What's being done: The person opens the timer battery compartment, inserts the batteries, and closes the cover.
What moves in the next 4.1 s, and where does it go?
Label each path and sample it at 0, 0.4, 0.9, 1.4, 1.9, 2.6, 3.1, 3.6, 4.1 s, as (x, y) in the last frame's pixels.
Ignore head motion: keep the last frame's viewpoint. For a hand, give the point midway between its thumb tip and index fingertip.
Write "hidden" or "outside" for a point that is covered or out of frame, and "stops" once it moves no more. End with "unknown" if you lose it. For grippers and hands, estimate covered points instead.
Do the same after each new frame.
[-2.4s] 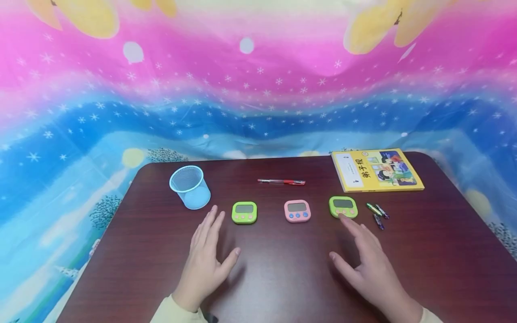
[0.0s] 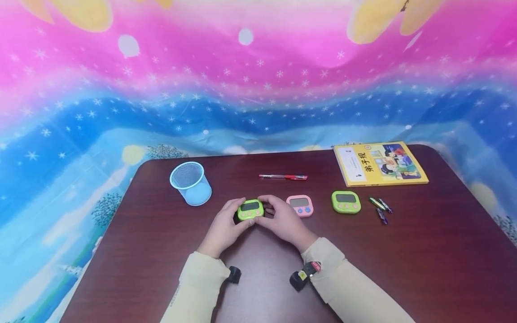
green digital timer: (250, 210) (262, 211) (283, 224) (304, 239) (308, 235) (308, 240) (301, 231) (307, 233) (314, 243)
green battery cover: hidden hidden hidden hidden hidden hidden (302, 222) (306, 222) (313, 230)
left hand: (251, 210) (262, 211) (285, 224) (305, 240) (300, 236) (303, 242) (296, 235) (301, 234) (309, 242)
right hand: (258, 210) (271, 211) (293, 225) (310, 239) (316, 236) (316, 240) (320, 227) (314, 225) (312, 230)

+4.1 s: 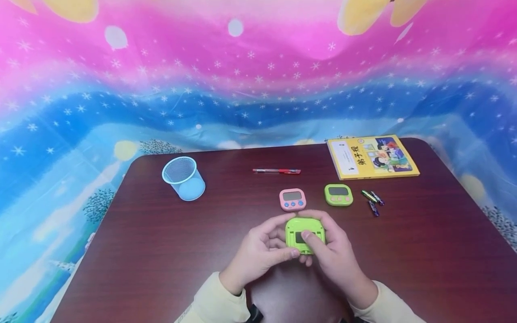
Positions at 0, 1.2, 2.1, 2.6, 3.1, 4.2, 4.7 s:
green digital timer: (305, 235) (306, 236) (285, 218) (271, 208) stops
green battery cover: (305, 223) (306, 220) (309, 216) (300, 232) (304, 240) (310, 240) (310, 240)
left hand: (300, 235) (304, 237) (281, 220) (266, 210) stops
right hand: (304, 223) (304, 224) (315, 222) (307, 236) (308, 239) (318, 227) (352, 202)

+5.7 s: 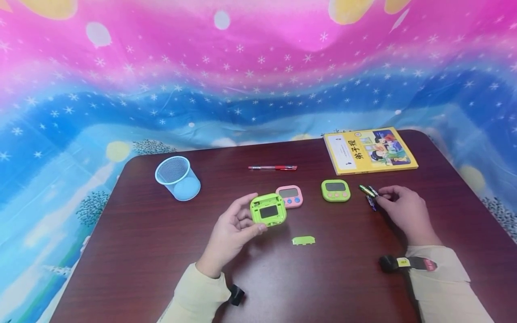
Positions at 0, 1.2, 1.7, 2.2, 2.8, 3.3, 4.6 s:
green digital timer: (268, 211) (271, 212) (276, 215) (282, 221) (290, 229) (293, 232) (285, 238)
dark blue battery: (375, 191) (359, 183) (335, 193) (312, 210) (298, 221) (296, 223) (286, 228)
left hand: (264, 212) (268, 213) (272, 216) (279, 221) (287, 228) (291, 231) (286, 226)
right hand: (382, 195) (371, 188) (346, 198) (322, 214) (308, 225) (306, 227) (297, 229)

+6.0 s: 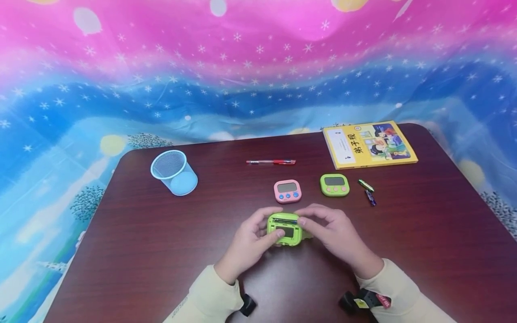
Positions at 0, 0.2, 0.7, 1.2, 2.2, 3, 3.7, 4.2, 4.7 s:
green battery cover: (306, 236) (306, 236) (306, 235) (303, 233) (287, 227) (287, 224) (284, 223) (283, 222) hidden
right hand: (300, 218) (304, 218) (307, 237) (312, 235) (298, 229) (295, 228) (290, 228) stops

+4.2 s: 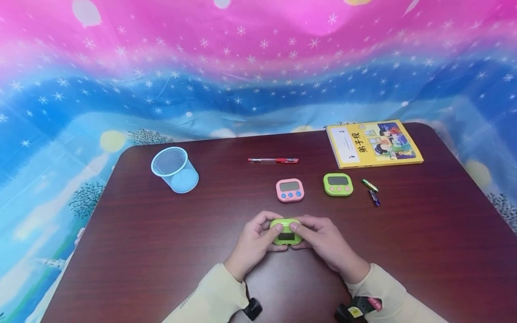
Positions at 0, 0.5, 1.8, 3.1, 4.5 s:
green digital timer: (286, 231) (286, 226) (290, 228) (249, 188) (241, 192)
left hand: (286, 224) (284, 220) (291, 228) (290, 247) (290, 246)
right hand: (290, 224) (291, 226) (296, 230) (255, 188) (279, 192)

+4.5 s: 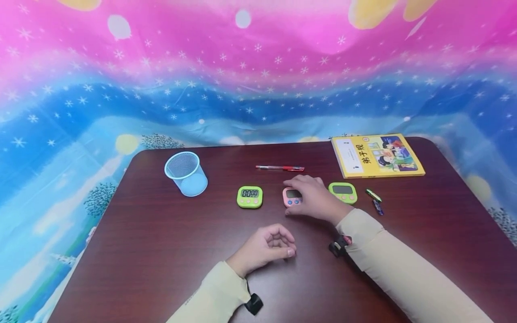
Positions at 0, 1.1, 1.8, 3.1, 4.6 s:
pink digital timer: (293, 197) (298, 201) (300, 231) (300, 230) (295, 237)
left hand: (296, 249) (295, 237) (298, 229) (299, 230) (294, 226)
right hand: (286, 198) (302, 201) (307, 229) (300, 221) (294, 226)

